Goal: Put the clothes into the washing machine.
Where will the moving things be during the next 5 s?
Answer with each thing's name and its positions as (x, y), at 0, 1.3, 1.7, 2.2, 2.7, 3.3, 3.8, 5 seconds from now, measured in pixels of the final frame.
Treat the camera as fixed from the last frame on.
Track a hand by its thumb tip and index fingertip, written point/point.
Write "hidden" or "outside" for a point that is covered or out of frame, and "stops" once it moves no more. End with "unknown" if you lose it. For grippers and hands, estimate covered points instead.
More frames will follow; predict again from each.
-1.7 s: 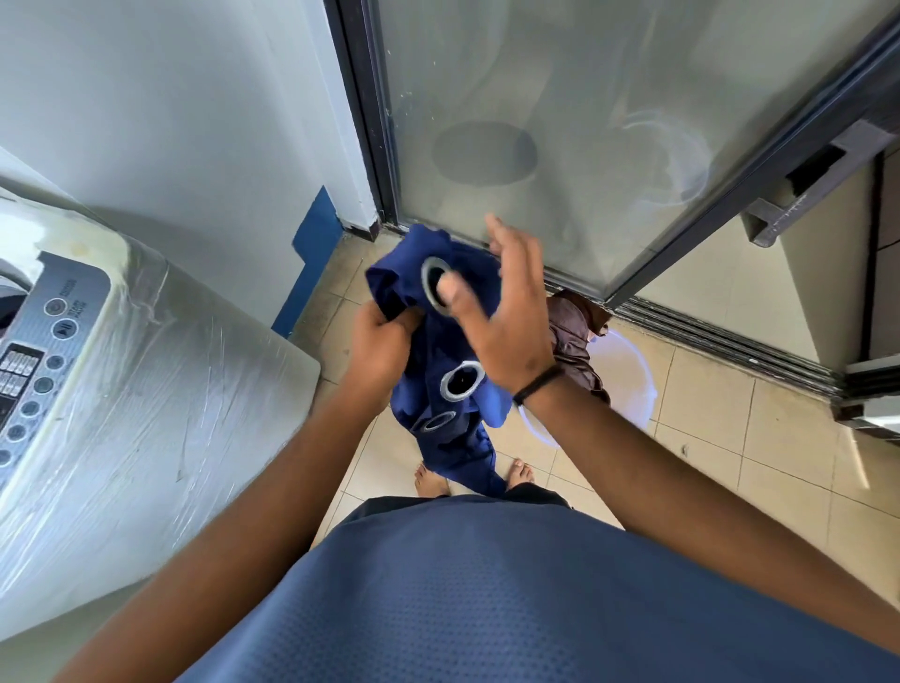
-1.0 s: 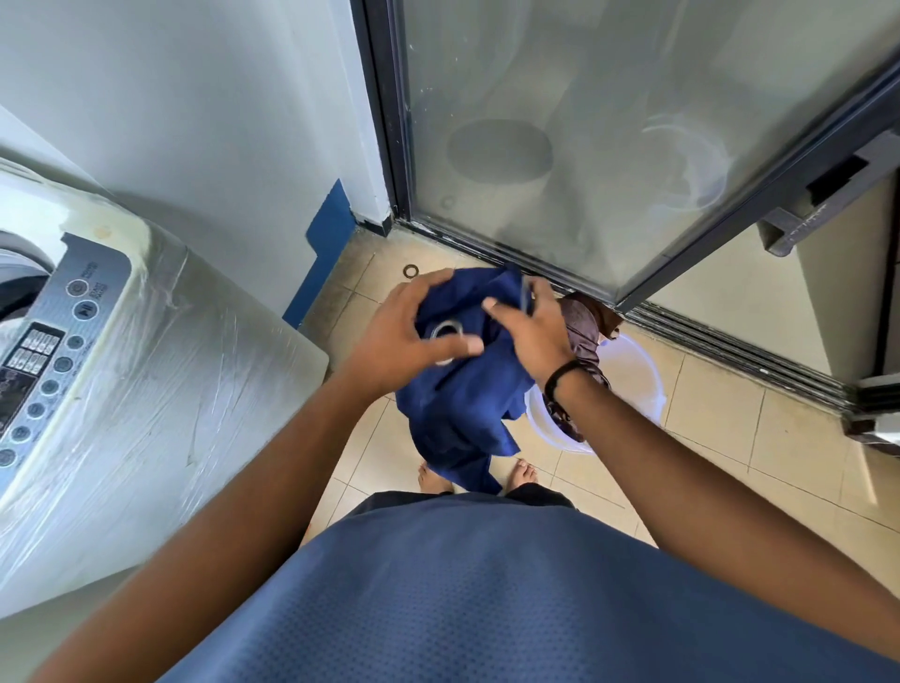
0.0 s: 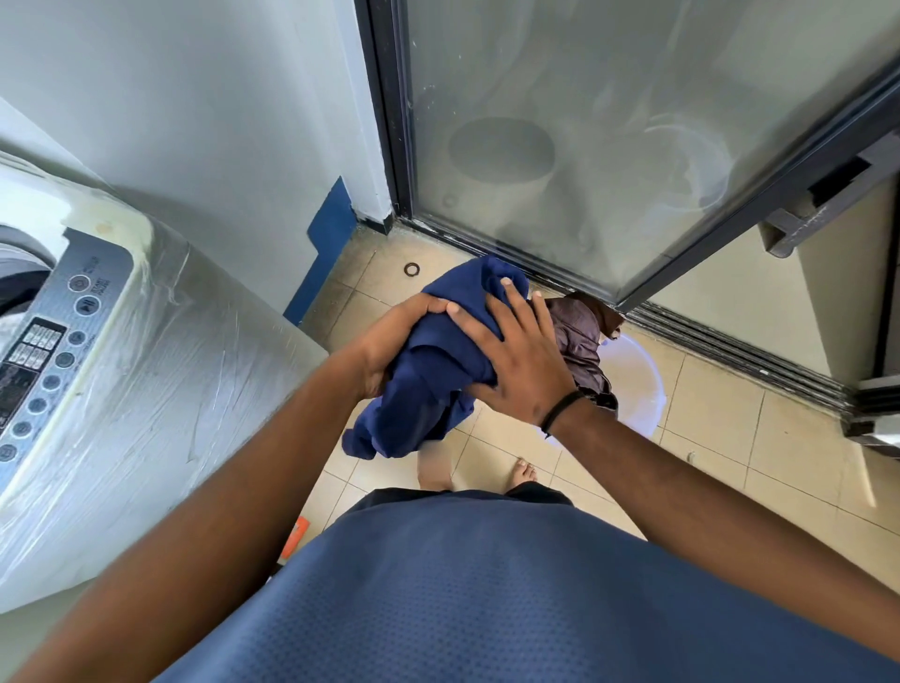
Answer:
blue curtain with metal eyelets: (436, 363) (460, 360) (411, 354) (421, 337) (299, 255) outside (1, 399) outside
left hand: (447, 306)/(461, 331) (427, 341)/(416, 292) (396, 324)/(382, 288) (422, 264)/(407, 211) (241, 187)/(175, 100) outside outside outside
right hand: (463, 381)/(459, 304) (496, 311)/(496, 330) (456, 326)/(474, 301) (444, 281)/(435, 252) (316, 225)/(317, 215) outside (21, 363)/(27, 322) outside

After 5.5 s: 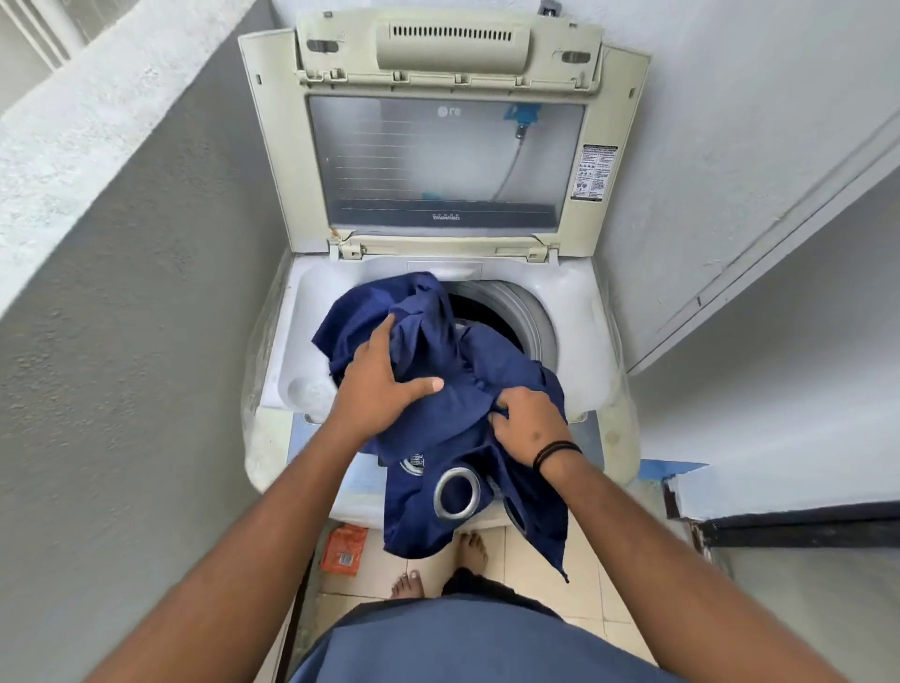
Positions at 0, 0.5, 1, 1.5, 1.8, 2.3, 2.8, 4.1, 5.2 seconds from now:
blue curtain with metal eyelets: (450, 401) (443, 317) (455, 306) (451, 338) (433, 346) (424, 348) (440, 348) (440, 358) (421, 372)
left hand: (443, 381)/(393, 318) (449, 388)/(416, 331) (308, 227)/(314, 215) (423, 404)/(413, 413) (383, 388)/(389, 385) (382, 356)/(349, 329) (459, 331)/(433, 291) (440, 381)/(431, 315) (398, 341)/(400, 308)
right hand: (496, 414)/(508, 425) (504, 250)/(504, 280) (574, 253)/(588, 287) (502, 276)/(498, 297) (492, 340)/(490, 326) (449, 382)/(456, 382) (455, 351)/(480, 360) (489, 386)/(482, 357) (413, 371)/(402, 343)

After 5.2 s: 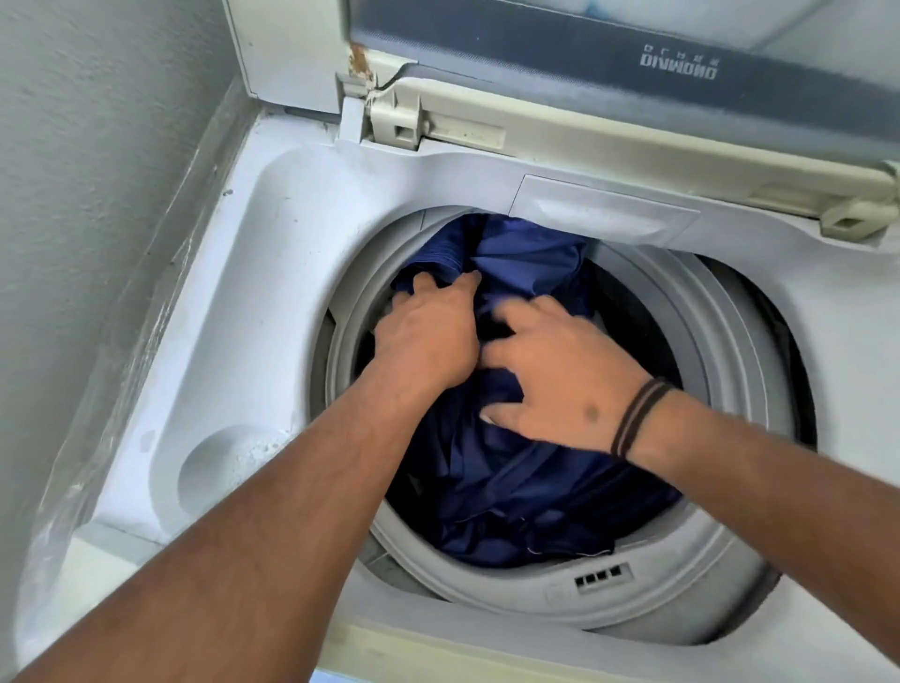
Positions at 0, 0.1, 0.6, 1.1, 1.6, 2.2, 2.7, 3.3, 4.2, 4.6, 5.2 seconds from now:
blue curtain with metal eyelets: (492, 408) (511, 416) (502, 435) (504, 393) (534, 400) (544, 388) (547, 375) (525, 412) (541, 392) (543, 385) (505, 400)
left hand: (457, 334)/(472, 264) (454, 331)/(470, 263) (451, 322)/(461, 264) (470, 363)/(472, 300) (456, 314)/(455, 273) (455, 324)/(481, 285) (462, 324)/(455, 283) (453, 331)/(453, 298) (450, 322)/(473, 301) (463, 329)/(467, 295) (461, 453)/(470, 318)
right hand: (481, 414)/(466, 342) (492, 446)/(480, 305) (468, 459)/(456, 324) (536, 504)/(479, 397) (591, 332)/(560, 306) (650, 317)/(630, 299) (454, 482)/(480, 457) (493, 326)/(494, 335) (420, 500)/(372, 444) (427, 507)/(381, 482) (496, 381)/(529, 309)

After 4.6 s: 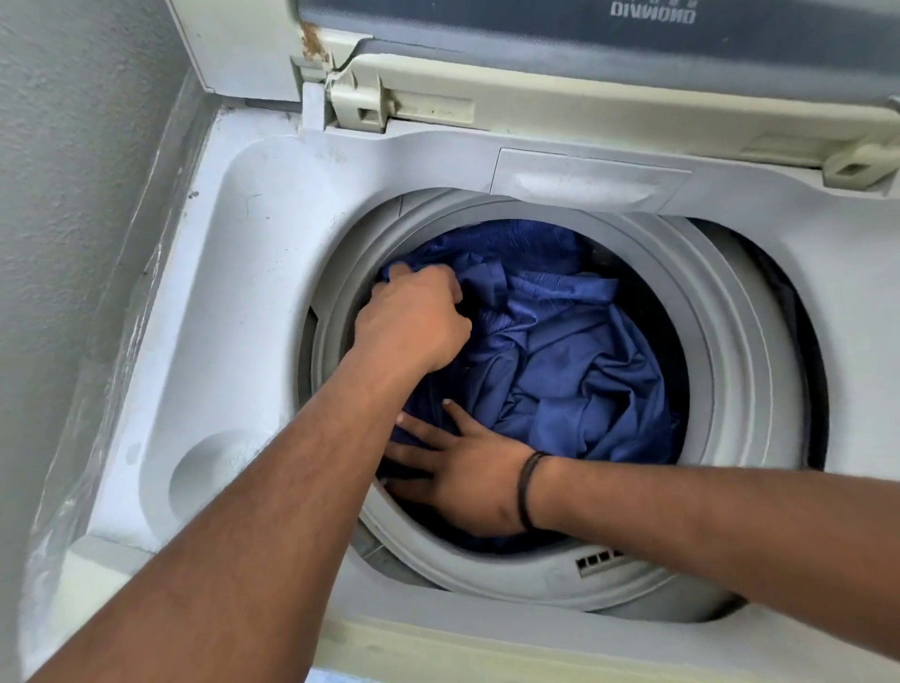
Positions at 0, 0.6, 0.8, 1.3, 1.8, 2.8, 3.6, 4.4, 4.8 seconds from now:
blue curtain with metal eyelets: (541, 366) (501, 385) (507, 388) (520, 373) (524, 378) (511, 404) (532, 393) stops
left hand: (456, 315)/(457, 280) (464, 440)/(464, 303) (461, 431)/(472, 293) (464, 432)/(470, 298) (463, 434)/(466, 296) (467, 431)/(473, 299) (429, 479)/(436, 398) outside unknown
right hand: (433, 496)/(386, 474) (495, 365)/(527, 289) (523, 402)/(514, 297) (516, 438)/(499, 425) (434, 518)/(399, 500) (510, 296)/(530, 285) (750, 555)/(706, 529) unknown

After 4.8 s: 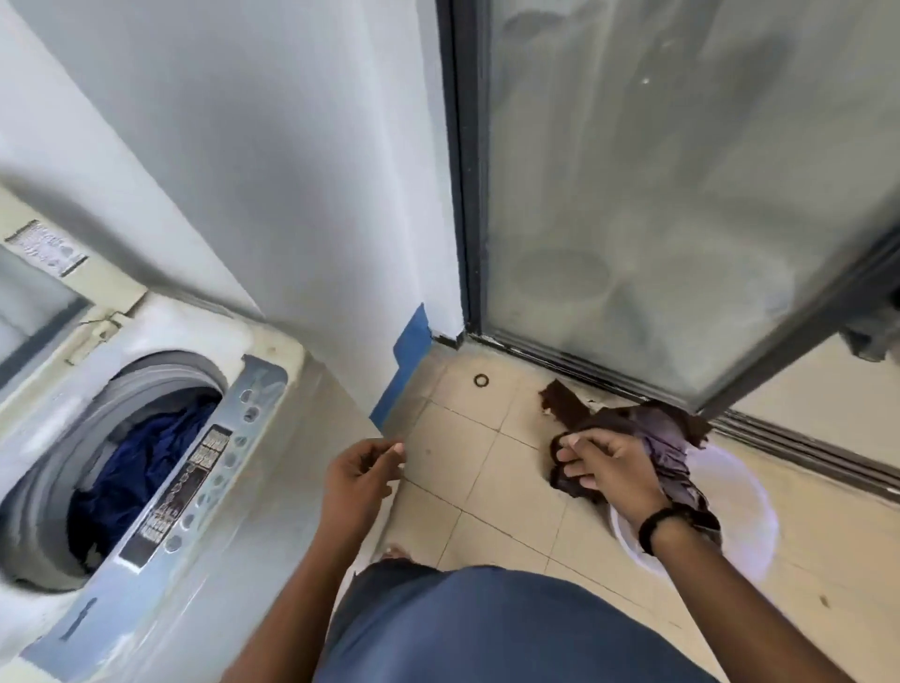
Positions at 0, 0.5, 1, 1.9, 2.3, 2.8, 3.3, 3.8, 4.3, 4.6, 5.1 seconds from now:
brown cloth: (647, 451) (647, 451) (647, 451) (671, 459) (672, 485) (674, 470) (666, 468) (666, 481) (688, 404) (744, 440) (764, 451)
left hand: (400, 449)/(406, 449) (621, 392)/(626, 392) (735, 448)/(733, 449) (685, 494)/(679, 489) (697, 546)/(704, 544) (668, 469)/(661, 482) (665, 499)/(663, 485) (667, 491)/(658, 481) (672, 416)/(680, 375) (703, 423)/(703, 419) (790, 420)/(798, 419)
right hand: (572, 441)/(562, 450) (780, 502)/(766, 504) (833, 520)/(821, 505) (701, 507)/(701, 516) (698, 508)/(706, 522) (683, 501)/(703, 505) (689, 486)/(690, 492) (700, 500)/(706, 511) (719, 389)/(748, 404) (817, 378)/(854, 422) (819, 459)/(822, 398)

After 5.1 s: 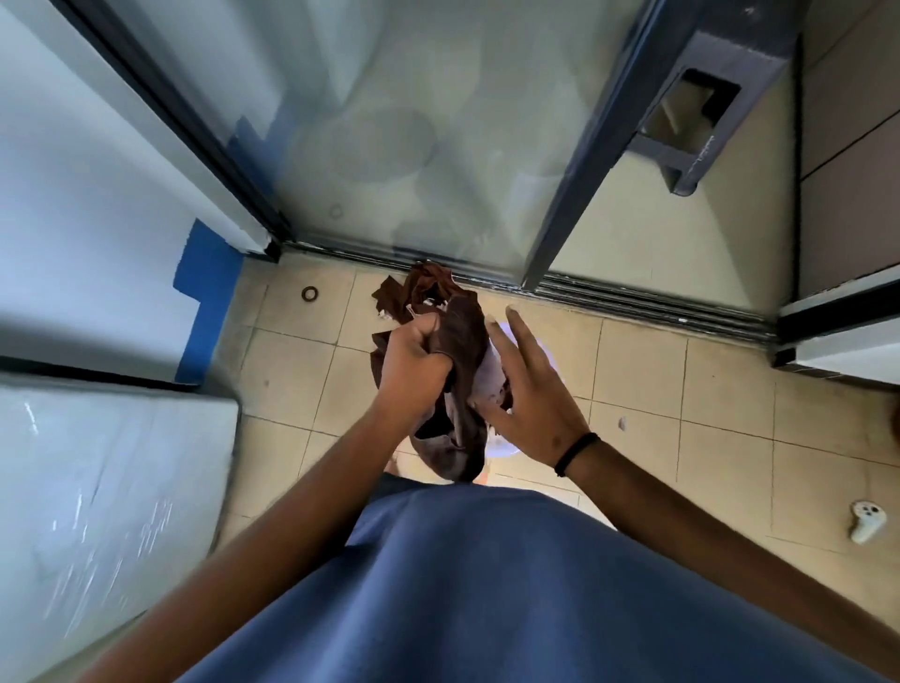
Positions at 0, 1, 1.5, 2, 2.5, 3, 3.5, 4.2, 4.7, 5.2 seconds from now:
brown cloth: (453, 380) (422, 384) (405, 391) (441, 382) (397, 395) (431, 399) (414, 414) (428, 416) (428, 399) (358, 377)
left hand: (445, 357)/(455, 354) (404, 368)/(407, 367) (365, 320)/(415, 344) (436, 424)/(424, 339) (370, 381)/(393, 371) (455, 438)/(410, 342) (402, 403)/(383, 348) (426, 377)/(406, 355) (417, 416)/(407, 350) (327, 350)/(357, 347)
right hand: (474, 393)/(488, 321) (423, 386)/(435, 319) (425, 380)/(407, 348) (437, 358)/(419, 371) (401, 447)/(381, 362) (442, 337)/(447, 335) (421, 345)/(442, 365) (430, 379)/(435, 310) (420, 384)/(412, 407) (405, 455)/(386, 328)

